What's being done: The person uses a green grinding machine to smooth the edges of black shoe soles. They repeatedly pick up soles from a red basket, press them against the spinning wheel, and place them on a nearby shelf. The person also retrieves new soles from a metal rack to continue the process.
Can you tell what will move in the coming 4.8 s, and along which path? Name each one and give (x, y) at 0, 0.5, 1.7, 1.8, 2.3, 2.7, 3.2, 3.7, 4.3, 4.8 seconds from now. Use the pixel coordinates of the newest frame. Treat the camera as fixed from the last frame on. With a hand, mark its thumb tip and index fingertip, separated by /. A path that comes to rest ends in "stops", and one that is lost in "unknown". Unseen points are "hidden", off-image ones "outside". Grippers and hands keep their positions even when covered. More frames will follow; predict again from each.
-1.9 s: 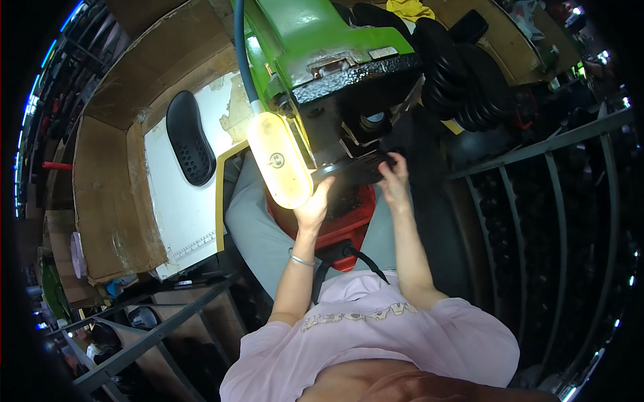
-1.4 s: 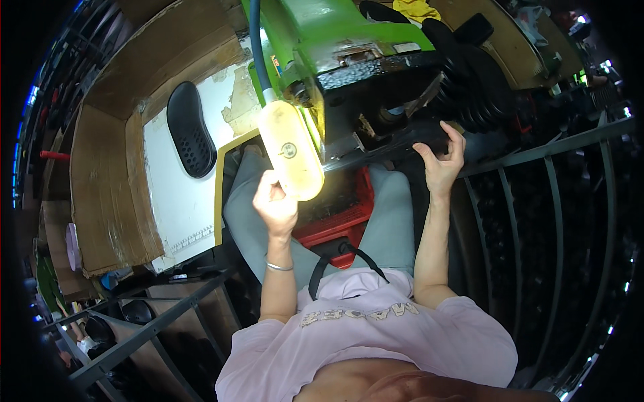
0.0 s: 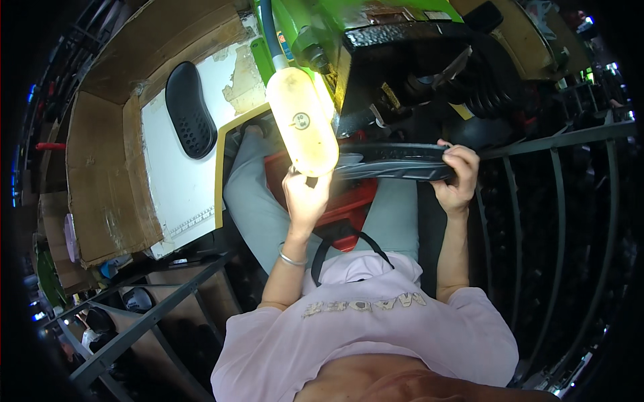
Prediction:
black perforated shoe sole: (382, 162) (383, 160) (363, 138) (361, 137) (293, 172) (341, 147) (343, 155) (361, 141) (282, 167) (319, 174)
left hand: (333, 170)/(328, 170) (334, 215)/(328, 180) (313, 159)/(288, 151) (303, 166)/(271, 156) (248, 200)/(229, 197) (334, 162)/(319, 142) (343, 162)/(322, 147) (296, 163)/(278, 149) (233, 203)/(225, 190) (251, 219)/(243, 197)
right hand: (425, 167)/(446, 155) (429, 179)/(446, 158) (419, 121)/(436, 95) (410, 128)/(426, 100) (353, 158)/(370, 128) (339, 159)/(360, 128) (371, 156)/(375, 147) (418, 131)/(437, 126) (316, 157)/(377, 102) (366, 169)/(404, 119)

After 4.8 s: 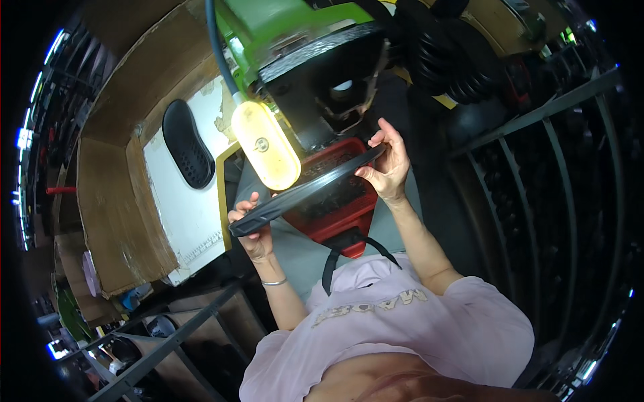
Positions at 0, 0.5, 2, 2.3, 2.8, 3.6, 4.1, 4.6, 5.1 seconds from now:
black perforated shoe sole: (310, 188) (400, 145) (423, 22) (421, 36) (425, 27) stops
left hand: (255, 239)/(246, 220) (387, 242)/(367, 229) (206, 201)/(203, 202) (215, 200)/(212, 201) (213, 204)/(204, 206) (209, 234)/(196, 240) (210, 241)/(206, 249) (275, 217)/(279, 225) (396, 64)/(379, 83)
right hand: (353, 176)/(383, 122) (422, 181)/(425, 136) (423, 60)/(421, 36) (438, 68)/(433, 39) (469, 121)/(471, 110) (470, 208)/(469, 203) (465, 226)/(463, 223) (480, 223)/(478, 219) (487, 208)/(484, 204)

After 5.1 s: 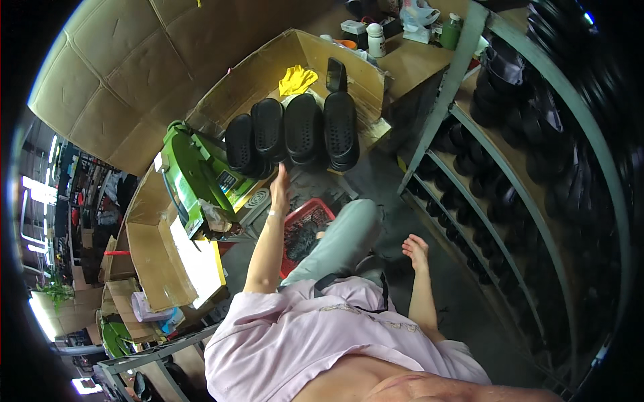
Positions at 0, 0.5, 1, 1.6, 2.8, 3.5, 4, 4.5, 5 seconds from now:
black perforated shoe sole: (303, 126) (299, 127) (306, 131) (317, 151) hidden hidden hidden hidden hidden
double stack of black soles: (322, 132) (320, 131) (325, 132) (333, 156) hidden hidden hidden hidden hidden
left hand: (281, 166)/(288, 172) (307, 158)/(302, 156) (289, 149)/(307, 150) unknown
right hand: (408, 238)/(409, 235) (390, 205)/(391, 200) (358, 112)/(351, 122) (359, 149)/(362, 146) unknown

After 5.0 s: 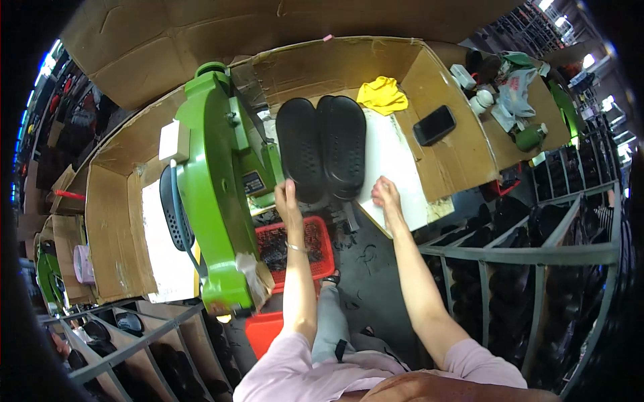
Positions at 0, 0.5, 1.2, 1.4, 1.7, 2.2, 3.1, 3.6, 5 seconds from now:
double stack of black soles: (321, 148) (326, 160) (422, 342) outside hidden hidden hidden hidden hidden
left hand: (286, 181)/(291, 182) (292, 176)/(286, 172) (389, 344)/(391, 329) outside/(446, 390) unknown
right hand: (380, 182)/(383, 178) (357, 172)/(350, 170) (425, 399)/(449, 371) outside unknown

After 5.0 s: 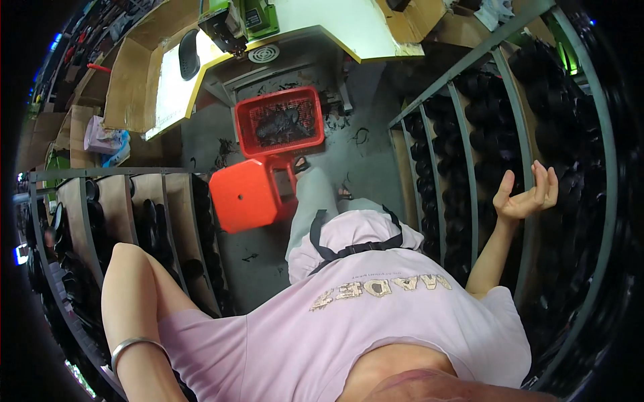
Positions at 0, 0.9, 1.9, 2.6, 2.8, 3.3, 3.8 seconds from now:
black perforated shoe sole: (189, 54) (182, 48) (321, 182) (287, 335) (310, 351) outside outside
left hand: outside (65, 185)/(59, 173) (50, 255)/(43, 251) outside outside outside outside
right hand: (516, 168)/(544, 168) (186, 81)/(196, 58) (313, 207)/(333, 190) (287, 323)/(286, 321) (305, 343)/(302, 339) outside outside

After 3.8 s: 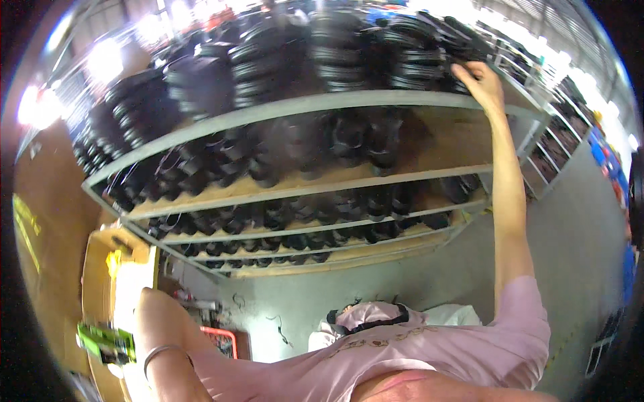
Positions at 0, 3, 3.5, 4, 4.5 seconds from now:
left hand: outside outside (280, 283)/(281, 270) (280, 188)/(269, 183) (305, 189)/(294, 179)
right hand: (455, 69)/(469, 66) (584, 264)/(592, 260) (504, 183)/(511, 171) (471, 174)/(475, 162) (454, 190)/(458, 175)

